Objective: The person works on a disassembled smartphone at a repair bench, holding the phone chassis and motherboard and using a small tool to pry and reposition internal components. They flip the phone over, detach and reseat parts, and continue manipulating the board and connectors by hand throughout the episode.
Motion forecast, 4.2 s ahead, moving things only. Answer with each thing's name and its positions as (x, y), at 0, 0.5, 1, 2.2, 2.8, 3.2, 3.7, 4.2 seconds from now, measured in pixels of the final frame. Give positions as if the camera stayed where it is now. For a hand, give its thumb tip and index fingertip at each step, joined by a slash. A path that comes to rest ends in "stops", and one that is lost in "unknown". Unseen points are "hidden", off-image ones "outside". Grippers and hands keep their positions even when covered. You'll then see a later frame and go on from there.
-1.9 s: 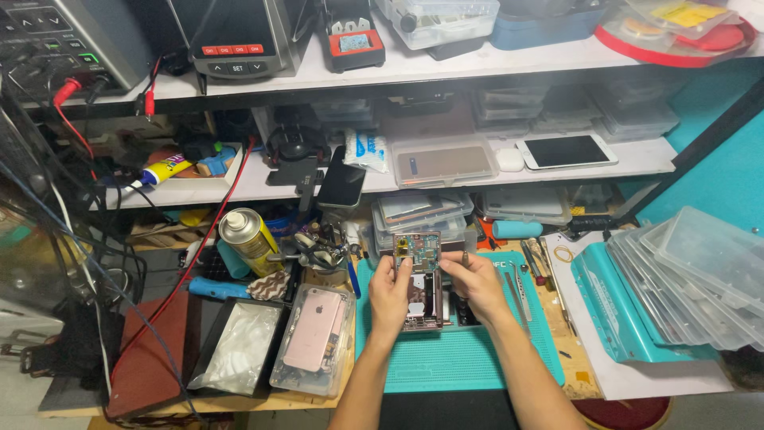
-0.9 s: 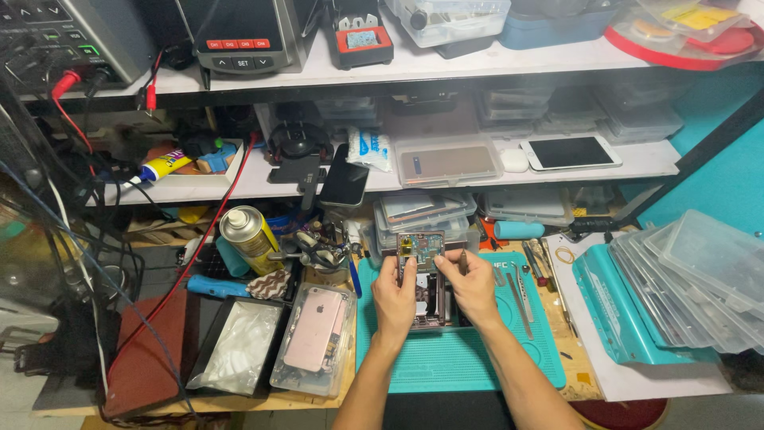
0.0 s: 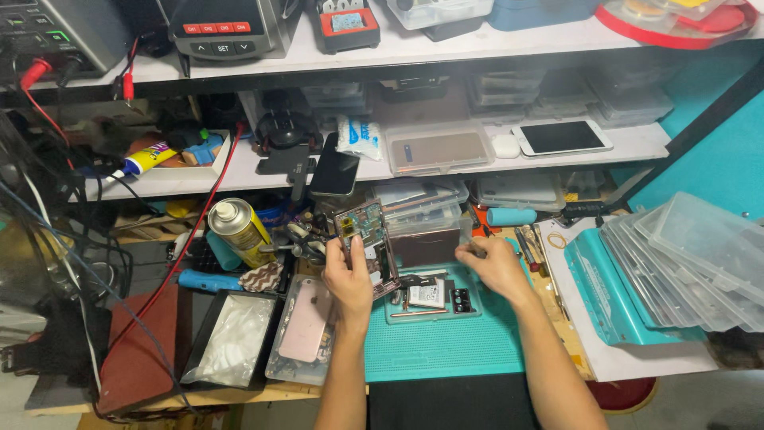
opened phone chassis with motherboard: (369, 248) (362, 253) (382, 246) (390, 235) (387, 237) (383, 236) (381, 238) (372, 242)
flat phone battery: (426, 294) (426, 294) (426, 294) (429, 287) (426, 288) (430, 285) (447, 292) (468, 277)
metal tweezers: (474, 247) (446, 259) (478, 252) hidden (432, 277) (442, 271) (455, 264) (480, 254)
black phone part with flex cable: (415, 281) (415, 281) (415, 281) (412, 290) (409, 288) (415, 288) (427, 280) (449, 266)
left hand: (356, 238)/(354, 246) (349, 246)/(348, 246) (371, 238)/(369, 241) (383, 239)/(375, 237) (380, 240)/(371, 237) (377, 241)/(370, 241) (373, 241)/(367, 241) (361, 246)/(355, 241)
right hand: (459, 254)/(462, 248) (435, 270)/(442, 274) (470, 258)/(472, 251) (436, 308)/(436, 274) (429, 308)/(435, 275) (433, 309)/(436, 273) (448, 285)/(452, 273) (473, 271)/(479, 262)

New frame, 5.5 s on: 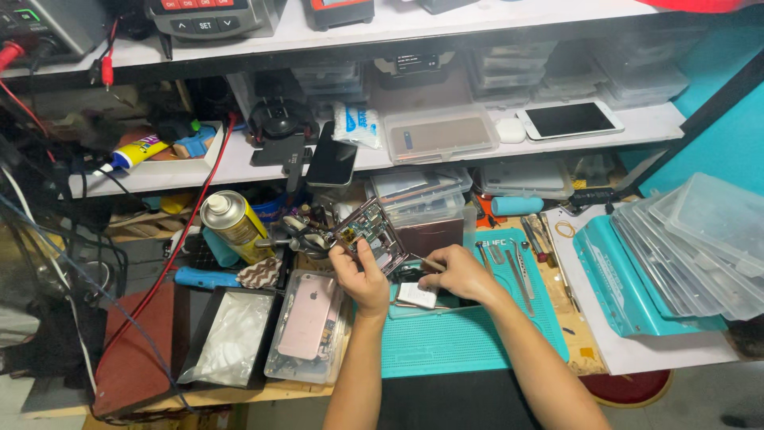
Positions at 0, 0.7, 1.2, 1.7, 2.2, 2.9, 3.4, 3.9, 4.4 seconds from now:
opened phone chassis with motherboard: (371, 238) (379, 236) (377, 237) (395, 241) (383, 234) (373, 228) (372, 229) (378, 227) (404, 233)
metal tweezers: (429, 263) (467, 249) (464, 250) (494, 239) (469, 256) (453, 254) (476, 245) (481, 241) (488, 236)
black phone part with flex cable: hidden (451, 267) (448, 282) (448, 282) (448, 282) (432, 265) (439, 259) (447, 266) (454, 272)
left hand: (363, 242)/(355, 240) (370, 241)/(362, 239) (366, 239)/(359, 238) (374, 232)/(373, 226) (365, 237)/(364, 230) (364, 242)/(351, 231) (361, 243)/(347, 232) (365, 241)/(349, 226) (382, 233)/(381, 223)
right hand: (423, 286)/(428, 271) (465, 265)/(463, 248) (469, 262)/(470, 254) (478, 249)/(477, 246) (465, 267)/(467, 258) (439, 266)/(453, 267) (462, 254)/(468, 255) (468, 253)/(468, 252) (466, 246)/(463, 237)

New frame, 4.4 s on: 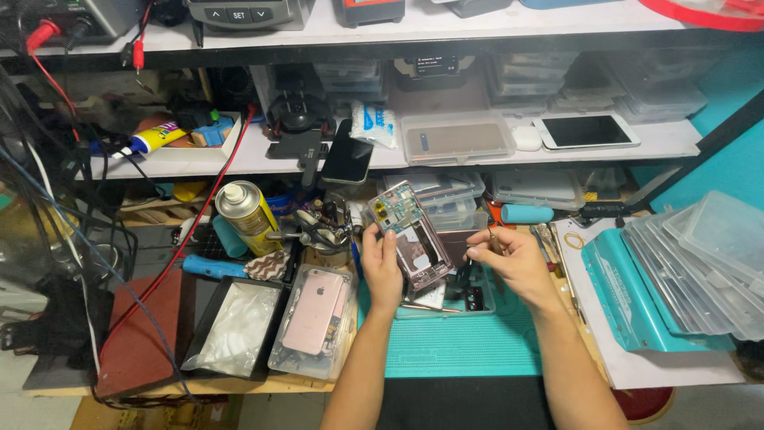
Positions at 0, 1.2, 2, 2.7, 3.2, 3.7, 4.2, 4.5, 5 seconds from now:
opened phone chassis with motherboard: (411, 235) (390, 209) (413, 229) (409, 229) (420, 236) (424, 239) (429, 243) (415, 235) (413, 227)
flat phone battery: (430, 296) (432, 290) (536, 236) (475, 239) (450, 236) (436, 246) (444, 251) (431, 238) (433, 237)
metal tweezers: (495, 244) (449, 268) (477, 254) (504, 240) (482, 245) (457, 251) (457, 235) (496, 246) (460, 271)
left hand: (389, 235)/(389, 224) (381, 231)/(374, 218) (438, 263)/(408, 222) (436, 260)/(400, 209) (431, 248)/(431, 239) (423, 248)/(430, 243) (432, 249)/(436, 245) (417, 241)/(423, 245) (418, 242)/(426, 243)
right hand: (472, 252)/(470, 242) (436, 284)/(449, 281) (535, 238)/(519, 237) (488, 240)/(480, 236) (458, 256)/(464, 247) (444, 251)/(449, 235) (460, 239)/(460, 224) (476, 249)/(474, 236) (444, 276)/(446, 271)

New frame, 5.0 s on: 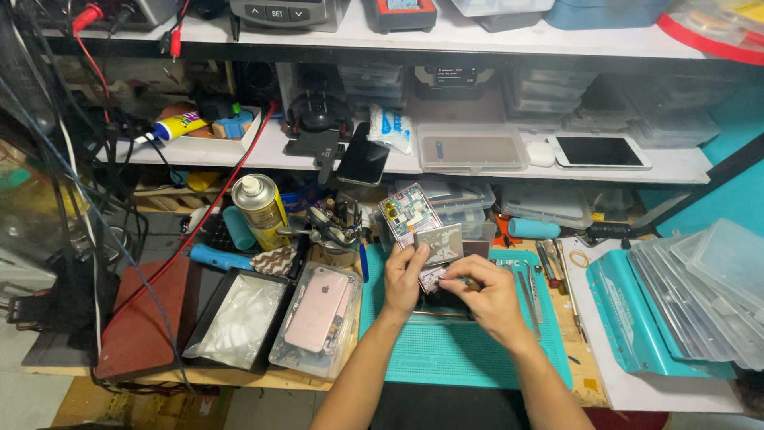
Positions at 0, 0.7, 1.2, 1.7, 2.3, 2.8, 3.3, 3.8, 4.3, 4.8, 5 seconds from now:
opened phone chassis with motherboard: (419, 234) (416, 232) (415, 230) (417, 229) (412, 235) (406, 233) (409, 233) (405, 234) (404, 234) (395, 235) (395, 233)
flat phone battery: (439, 245) (437, 240) (435, 238) (437, 239) (429, 236) (423, 235) (427, 236) (420, 236) (423, 239) (412, 235) (414, 236)
metal tweezers: (463, 281) (439, 285) (438, 284) (451, 278) (466, 271) (453, 273) (454, 273) (454, 273) (450, 276) (441, 283) (436, 283)
left hand: (423, 249)/(431, 251) (423, 250)/(430, 252) (421, 246)/(429, 253) (423, 245)/(431, 253) (415, 244)/(425, 249) (408, 244)/(420, 246) (414, 246)/(423, 249) (406, 247)/(416, 244) (409, 249)/(418, 247) (401, 246)/(410, 244) (402, 247)/(409, 241)
right hand: (446, 284)/(449, 280) (436, 286)/(429, 275) (436, 285)/(428, 275) (439, 291)/(428, 279) (448, 272)/(454, 260) (426, 281)/(427, 267) (429, 280)/(433, 280) (432, 279)/(432, 282) (423, 281)/(426, 281) (428, 285)/(430, 274) (425, 285)/(422, 275)

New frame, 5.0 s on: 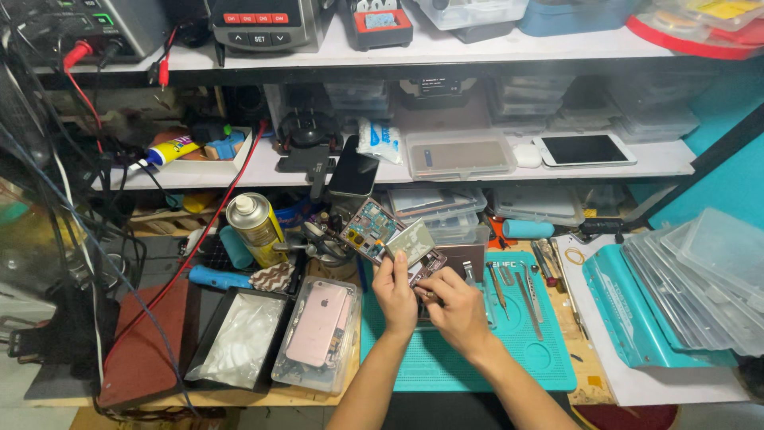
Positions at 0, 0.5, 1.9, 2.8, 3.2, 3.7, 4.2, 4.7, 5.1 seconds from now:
opened phone chassis with motherboard: (392, 242) (388, 245) (383, 246) (393, 232) (416, 233) (406, 243) (408, 247) stops
flat phone battery: (411, 244) (409, 244) (398, 242) (411, 228) (408, 236) (414, 247) (416, 253) (414, 257) (412, 258)
metal tweezers: (436, 289) (423, 290) (418, 296) (449, 265) (471, 258) (468, 264) (468, 267) (469, 259) (464, 263)
left hand: (399, 255)/(406, 249) (399, 256)/(407, 257) (389, 257)/(400, 257) (395, 245)/(409, 247) (389, 241)/(406, 234) (396, 253)/(410, 248) (399, 259)/(413, 254) stops
right hand: (424, 292)/(420, 282) (422, 292)/(421, 282) (417, 302)/(412, 283) (428, 268)/(430, 267) (451, 263)/(449, 259) (459, 268)/(458, 253) (455, 267)/(455, 259) (456, 263)/(458, 261) (451, 267)/(454, 261)

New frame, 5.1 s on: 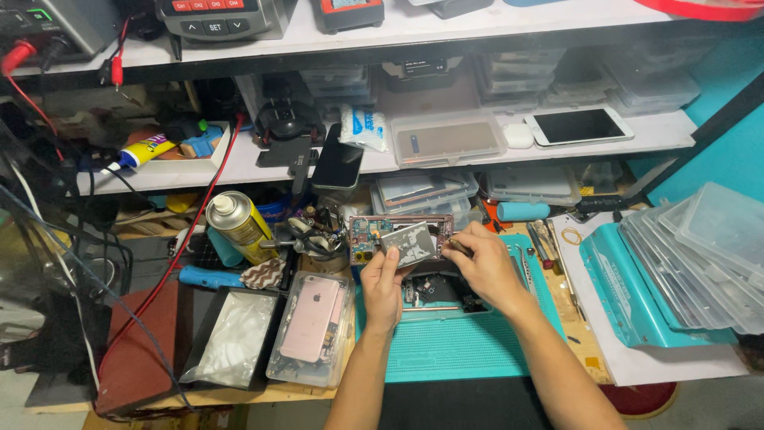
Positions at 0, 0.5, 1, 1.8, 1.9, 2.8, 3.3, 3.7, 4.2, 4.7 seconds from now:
opened phone chassis with motherboard: (400, 239) (393, 238) (391, 243) (393, 250) (391, 249) (383, 239) (384, 239) (389, 238) stops
metal tweezers: (460, 247) (457, 251) (457, 258) (456, 250) (456, 249) (468, 233) (474, 236) (469, 242) stops
left hand: (391, 252)/(406, 245) (383, 250)/(398, 243) (392, 262)/(400, 275) (401, 271)/(408, 265) (399, 272)/(406, 263) (383, 259)/(394, 255) (379, 259)/(392, 249) (385, 257)/(398, 249) stops
right hand: (446, 252)/(449, 245) (443, 252)/(442, 243) (439, 253)/(444, 246) (430, 250)/(440, 249) (432, 248)/(439, 246) (445, 239)/(447, 239) (449, 243)/(450, 233) (452, 247)/(451, 238) (448, 253)/(448, 240) (445, 251)/(444, 238)

